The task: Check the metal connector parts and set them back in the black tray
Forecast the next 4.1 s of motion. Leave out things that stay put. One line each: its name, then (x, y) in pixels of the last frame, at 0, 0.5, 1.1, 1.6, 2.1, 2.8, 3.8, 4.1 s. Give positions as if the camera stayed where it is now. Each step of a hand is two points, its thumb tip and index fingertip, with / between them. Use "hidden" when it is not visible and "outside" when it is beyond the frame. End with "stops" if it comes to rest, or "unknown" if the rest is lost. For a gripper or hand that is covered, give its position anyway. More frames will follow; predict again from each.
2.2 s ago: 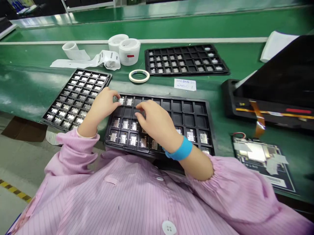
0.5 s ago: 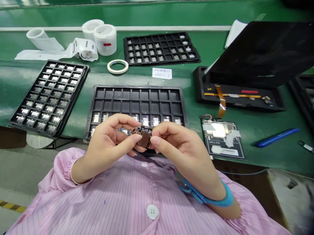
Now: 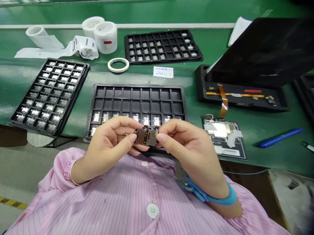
small metal connector: (141, 136) (141, 136) (142, 136) (140, 135) (139, 134) (115, 98) (166, 106) (166, 107)
small metal connector: (152, 138) (154, 137) (154, 137) (152, 136) (151, 135) (191, 104) (177, 108) (177, 108)
left hand: (141, 133)/(141, 127) (140, 132)/(141, 127) (140, 132)/(140, 127) (140, 131)/(140, 127) (139, 129)/(138, 125) (115, 94)/(113, 91) (134, 135)/(133, 129) (94, 122)/(91, 116)
right hand: (154, 134)/(161, 142) (154, 131)/(161, 138) (155, 132)/(163, 140) (156, 131)/(162, 139) (157, 130)/(163, 139) (197, 102)/(200, 109) (183, 121)/(188, 120) (184, 124)/(186, 124)

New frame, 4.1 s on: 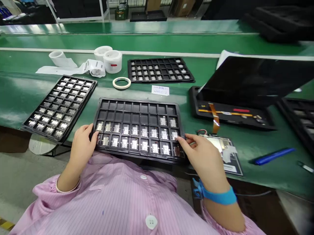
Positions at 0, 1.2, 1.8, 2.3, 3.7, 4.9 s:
partly filled black tray: (138, 128) (105, 113) (59, 104) hidden (63, 104) (63, 104)
black tray full of connectors: hidden (141, 131) (141, 131) (141, 131) (136, 122) (144, 117)
small metal connector: (163, 121) (127, 92) (67, 82) hidden (70, 84) (70, 84)
small metal connector: (173, 122) (135, 88) (69, 78) hidden (73, 80) (73, 80)
small metal connector: hidden hidden (107, 141) (107, 141) (106, 142) (116, 147)
left hand: (97, 131)/(95, 125) (58, 124)/(60, 121) (38, 122)/(39, 127) unknown
right hand: (179, 137)/(182, 138) (191, 128)/(186, 123) (185, 137)/(186, 130) (186, 137)/(187, 131) (184, 137)/(186, 130) unknown

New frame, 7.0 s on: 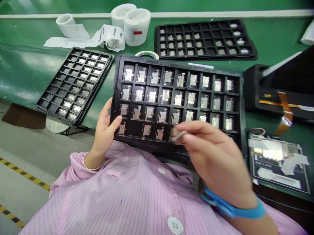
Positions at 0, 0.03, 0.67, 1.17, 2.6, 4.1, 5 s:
black tray full of connectors: (177, 106) (178, 107) (179, 107) (178, 107) (183, 104) (157, 104) (166, 104)
small metal connector: (179, 136) (195, 138) (285, 152) (269, 152) outside hidden hidden
small metal connector: hidden hidden (191, 138) (190, 139) (184, 143) (265, 159) (266, 158)
left hand: (121, 116)/(114, 98) (121, 116)/(113, 98) (123, 117)/(115, 98) (124, 117)/(115, 98) (110, 111)/(100, 93) stops
right hand: (181, 133)/(178, 128) (194, 132)/(191, 129) (254, 139)/(256, 136) (240, 139)/(240, 136) (265, 155)/(274, 149) (247, 146)/(244, 143) (240, 145)/(237, 140)

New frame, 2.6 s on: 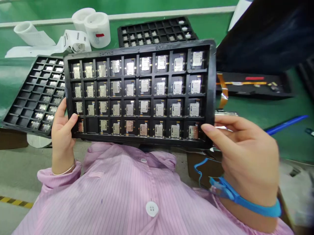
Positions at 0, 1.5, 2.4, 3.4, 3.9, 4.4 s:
black tray full of connectors: (137, 95) (126, 99) (127, 98) (129, 99) stops
small metal connector: (144, 129) (197, 128) (206, 127) (214, 133) (223, 139) (219, 136)
right hand: (200, 124)/(206, 119) (185, 120)/(184, 119) (189, 121)/(188, 118) (194, 124)/(194, 123) (199, 129)/(201, 128) (197, 128)/(199, 126)

